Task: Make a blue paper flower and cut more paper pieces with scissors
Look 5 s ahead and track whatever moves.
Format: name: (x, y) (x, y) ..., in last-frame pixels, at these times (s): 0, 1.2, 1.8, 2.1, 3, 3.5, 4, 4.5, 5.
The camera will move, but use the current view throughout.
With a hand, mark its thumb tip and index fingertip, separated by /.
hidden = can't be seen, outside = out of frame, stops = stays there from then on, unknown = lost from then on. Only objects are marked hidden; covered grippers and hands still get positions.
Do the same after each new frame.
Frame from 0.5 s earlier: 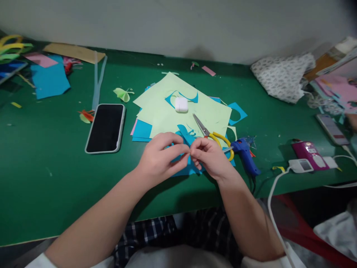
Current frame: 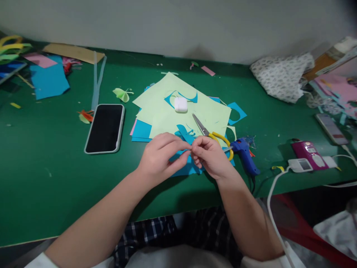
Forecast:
blue folded paper flower: (187, 143) (187, 143) (187, 141) (187, 137) (180, 134) (178, 136) (181, 136) (183, 138) (185, 138)
left hand: (187, 152)/(191, 150) (186, 151)/(187, 153) (186, 148)/(189, 149) (171, 132)/(171, 133) (176, 132)/(169, 120) (179, 137)/(178, 124) (179, 137)/(176, 134) (179, 141)/(180, 141) (180, 142)/(181, 141)
right hand: (191, 146)/(194, 150) (188, 149)/(192, 152) (191, 146)/(193, 150) (205, 135)/(201, 131) (186, 143)/(188, 132) (186, 144)/(188, 139) (191, 142)/(191, 138) (187, 144)/(197, 124) (189, 143)/(188, 133)

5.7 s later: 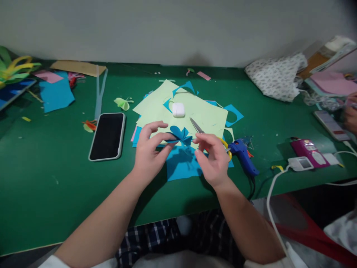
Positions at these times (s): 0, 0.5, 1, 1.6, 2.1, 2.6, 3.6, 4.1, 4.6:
blue folded paper flower: (182, 137) (184, 150) (169, 173) (179, 153) (186, 142) (190, 147) (189, 154) stops
left hand: (173, 141)/(175, 141) (179, 151)/(179, 151) (179, 161)/(178, 167) (177, 139)/(181, 137) (179, 142)/(179, 141) (182, 149)/(183, 148) (182, 153)/(183, 154) stops
right hand: (196, 147)/(194, 135) (197, 146)/(191, 141) (184, 164)/(179, 158) (187, 150)/(189, 152) (192, 142)/(193, 145) (202, 135)/(194, 135) (195, 149)/(197, 148) (196, 147)/(197, 147) (197, 142)/(192, 148)

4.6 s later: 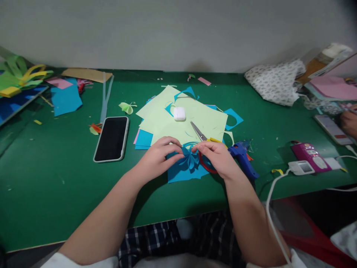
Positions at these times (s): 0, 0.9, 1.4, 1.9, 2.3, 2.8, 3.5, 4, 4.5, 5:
right hand: (197, 145)/(192, 151) (198, 144)/(193, 151) (196, 149)/(194, 151) (196, 150)/(195, 153) (195, 152)/(197, 156) (199, 147)/(194, 153) (195, 150)/(194, 150) (196, 147)/(194, 138) (193, 153)/(193, 139) (193, 152)/(193, 140)

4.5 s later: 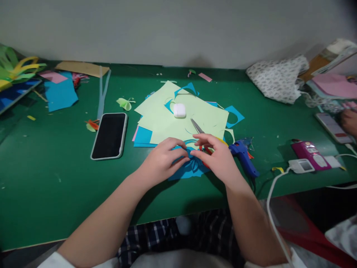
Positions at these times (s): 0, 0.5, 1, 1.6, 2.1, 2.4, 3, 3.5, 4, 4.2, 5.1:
blue folded paper flower: (192, 157) (192, 157) (191, 155) (192, 154) (191, 152) (189, 147) (182, 144) (183, 144) (185, 141) (184, 143) (185, 147)
left hand: (187, 159)/(188, 158) (186, 159)/(187, 158) (186, 154)/(186, 154) (187, 151)/(186, 153) (187, 151)/(187, 153) (182, 145)/(181, 148) (175, 136)/(173, 142) (175, 136)/(174, 135) (177, 141)/(178, 139) (176, 142)/(177, 141) (178, 144)/(180, 145)
right hand: (194, 151)/(194, 136) (194, 150)/(193, 138) (198, 146)/(197, 134) (197, 142)/(195, 143) (197, 144)/(196, 141) (205, 136)/(198, 136) (190, 143)/(187, 134) (192, 143)/(192, 135) (193, 142)/(191, 136) (193, 142)/(191, 136) (191, 148)/(195, 137)

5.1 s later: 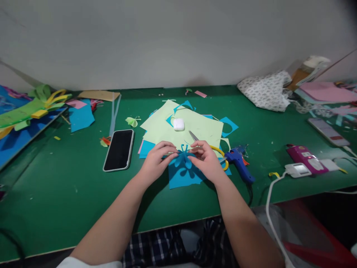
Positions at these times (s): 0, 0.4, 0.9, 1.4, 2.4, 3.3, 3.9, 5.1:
left hand: (177, 154)/(179, 155) (178, 156)/(180, 158) (180, 159)/(180, 160) (179, 157)/(179, 156) (179, 155)/(180, 157) (182, 155)/(181, 156) (179, 158)/(175, 163) (179, 155)/(179, 152)
right hand: (188, 157)/(191, 147) (186, 160)/(189, 149) (187, 161)/(189, 149) (187, 160)/(188, 148) (187, 157)/(187, 143) (187, 151)/(188, 146) (190, 161)/(182, 148) (188, 155)/(185, 153)

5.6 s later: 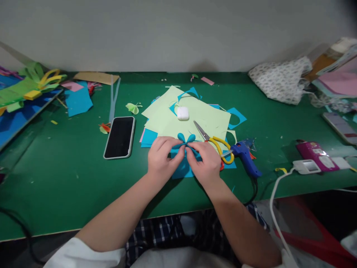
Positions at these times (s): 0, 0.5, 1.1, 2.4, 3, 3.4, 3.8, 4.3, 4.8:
left hand: (182, 146)/(182, 144) (181, 152)/(183, 149) (182, 152)/(184, 149) (178, 140)/(176, 129) (179, 140)/(176, 137) (178, 139)/(175, 136) (182, 143)/(180, 139) stops
right hand: (189, 150)/(185, 147) (189, 154)/(184, 148) (189, 152)/(186, 149) (197, 144)/(192, 141) (198, 139)/(198, 141) (197, 139)/(198, 142) (199, 138)/(196, 144) (197, 139)/(198, 145) (201, 138)/(199, 143)

